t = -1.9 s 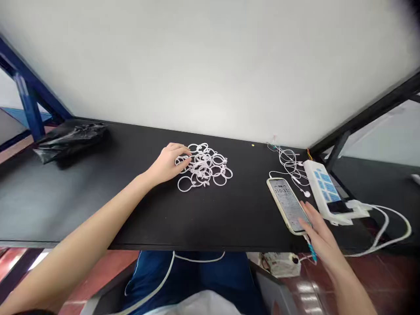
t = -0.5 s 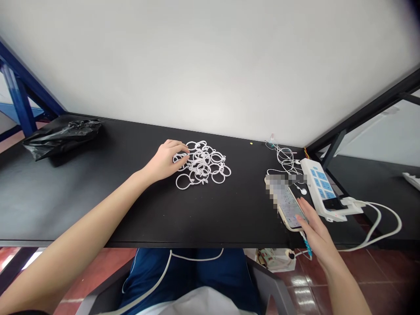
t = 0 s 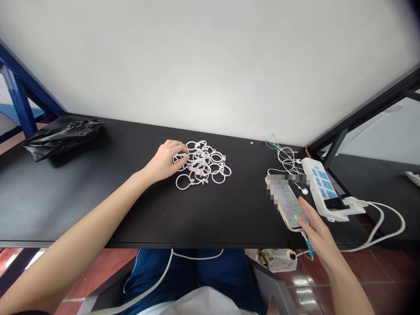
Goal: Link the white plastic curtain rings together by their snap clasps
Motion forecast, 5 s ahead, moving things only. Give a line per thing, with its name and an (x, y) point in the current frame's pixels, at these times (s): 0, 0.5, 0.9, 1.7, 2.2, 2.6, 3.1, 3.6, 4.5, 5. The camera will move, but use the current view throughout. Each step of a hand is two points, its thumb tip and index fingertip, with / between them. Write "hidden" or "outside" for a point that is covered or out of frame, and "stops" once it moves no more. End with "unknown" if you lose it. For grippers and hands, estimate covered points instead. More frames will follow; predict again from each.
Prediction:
white plastic curtain ring: (183, 182) (183, 182) (183, 182) (183, 178) (201, 165) (205, 164) (205, 178) (206, 179) (197, 168) (197, 167)
left hand: (188, 158)/(189, 156) (187, 157)/(189, 155) (187, 155)/(188, 153) (187, 172)/(184, 175) (185, 158)/(189, 161) (195, 167)/(189, 167) (200, 200)/(198, 182) (203, 201)/(210, 168) (200, 187)/(205, 154) (199, 188)/(201, 153)
right hand: (295, 213)/(298, 198) (297, 212)/(297, 197) (265, 176)/(267, 165) (214, 162)/(208, 159) (207, 175)/(205, 169) (212, 168)/(205, 171) (206, 174)/(201, 169) (208, 173)/(204, 171) (209, 172)/(210, 166) (211, 175)/(208, 167)

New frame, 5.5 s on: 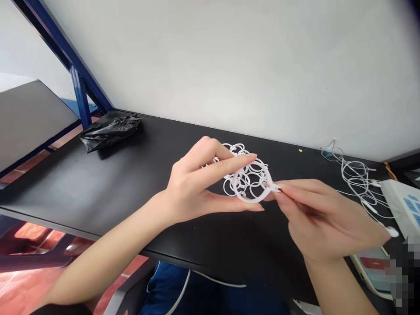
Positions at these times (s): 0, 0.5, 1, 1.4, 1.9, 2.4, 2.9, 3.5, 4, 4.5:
left hand: (263, 212)/(264, 161) (260, 215)/(263, 166) (263, 209)/(266, 165) (265, 210)/(263, 166) (265, 208)/(265, 163) (265, 206)/(269, 162) (265, 206)/(267, 164) (265, 205)/(266, 166) (265, 203)/(261, 167) (266, 204)/(259, 170)
right hand: (270, 190)/(272, 189) (271, 191)/(274, 198) (273, 191)/(275, 197) (273, 192)/(277, 198) (273, 193)/(278, 197) (272, 192)/(282, 195) (274, 191)/(283, 195) (272, 192)/(283, 194) (270, 191)/(284, 188) (268, 192)/(286, 189)

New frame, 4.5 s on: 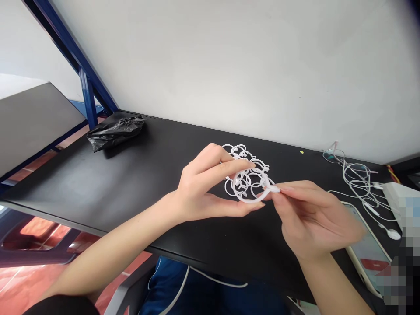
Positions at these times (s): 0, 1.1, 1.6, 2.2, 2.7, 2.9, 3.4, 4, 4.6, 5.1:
white plastic curtain ring: (251, 186) (253, 188) (254, 187) (254, 188) (245, 183) (229, 161) (180, 141) (177, 147) stops
white plastic curtain ring: hidden hidden hidden hidden hidden hidden (205, 165) (205, 165) (209, 170) (217, 159)
left hand: (266, 202)/(259, 170) (263, 205)/(263, 179) (258, 193)/(267, 176) (255, 190)/(269, 175) (252, 185)/(258, 172) (228, 161)/(235, 153) (188, 145)/(178, 142) (204, 160)/(209, 156) (210, 165)/(213, 167) (218, 156)/(220, 155)
right hand: (268, 191)/(284, 187) (257, 198)/(263, 196) (255, 199)/(261, 197) (252, 199)/(260, 198) (251, 199)/(259, 199) (258, 190)/(264, 185) (260, 190)/(261, 186) (258, 192)/(258, 188) (257, 190)/(256, 191) (215, 231)/(210, 219)

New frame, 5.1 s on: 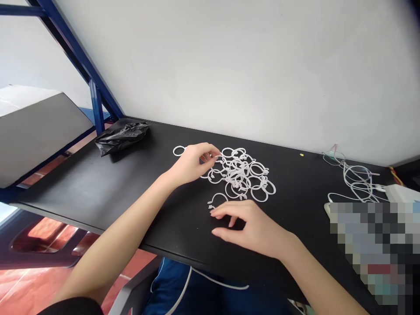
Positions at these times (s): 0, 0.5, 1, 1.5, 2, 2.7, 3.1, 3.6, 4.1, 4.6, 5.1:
white plastic curtain ring: (217, 163) (231, 169) (239, 176) (237, 183) (229, 190) (227, 193) (227, 194) stops
left hand: (218, 159)/(220, 158) (230, 163)/(227, 162) (238, 169)/(232, 168) (251, 216)/(248, 172) (256, 214)/(236, 186) (256, 211)/(236, 189) (253, 208)/(236, 190) (250, 207)/(235, 192) (251, 204)/(236, 192) (253, 206)/(235, 192) (252, 202)/(236, 193)
right hand: (216, 233)/(211, 221) (232, 193)/(238, 196) (242, 194)/(246, 185) (248, 195)/(250, 189) (245, 199)/(247, 193) (248, 206)/(249, 201) stops

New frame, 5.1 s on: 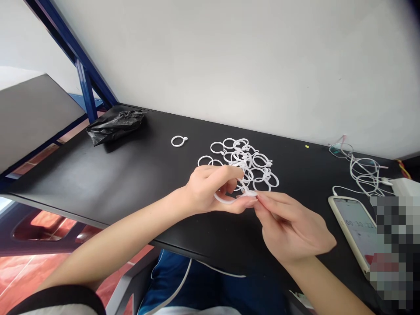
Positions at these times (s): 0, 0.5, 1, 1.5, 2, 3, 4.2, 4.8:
white plastic curtain ring: (230, 190) (229, 190) (230, 191) (229, 190) (232, 189) (237, 192) stops
left hand: (259, 196)/(240, 185) (258, 195)/(240, 186) (257, 195)/(240, 185) (257, 201)/(240, 185) (257, 206)/(242, 183) (263, 219)/(249, 183) stops
right hand: (250, 200)/(254, 198) (249, 199)/(252, 199) (249, 199)/(252, 199) (250, 199)/(250, 199) (247, 201)/(253, 195) (249, 203)/(261, 191) (253, 201)/(266, 195) (252, 200)/(262, 200)

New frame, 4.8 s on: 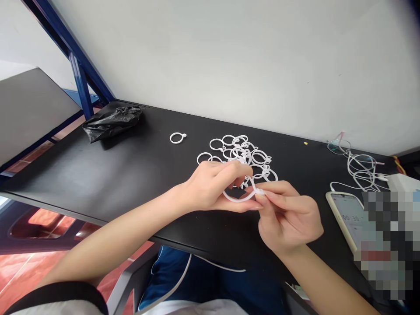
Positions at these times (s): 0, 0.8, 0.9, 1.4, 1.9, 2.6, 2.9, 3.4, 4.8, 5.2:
white plastic curtain ring: (239, 188) (238, 185) (237, 179) (194, 139) (184, 142) hidden hidden hidden (183, 141) (183, 141)
white plastic curtain ring: (205, 158) (205, 158) (205, 158) (205, 158) (205, 158) (205, 158) (205, 158) (209, 154) (259, 159) (253, 168)
left hand: (267, 214)/(250, 181) (260, 216)/(253, 176) (257, 205)/(250, 171) (205, 141)/(197, 134) (191, 143)/(182, 139) (204, 144)/(208, 144) (204, 153)/(206, 154) (210, 150)/(210, 154) (243, 161)/(242, 161) (259, 226)/(267, 144)
right hand: (252, 196)/(263, 195) (249, 197)/(261, 195) (251, 192)/(259, 189) (254, 184)/(251, 176) (258, 181)/(257, 174) (256, 178)/(254, 173) (257, 179)/(254, 172) (254, 180)/(252, 175) (255, 183)/(259, 178) (262, 187)/(272, 179)

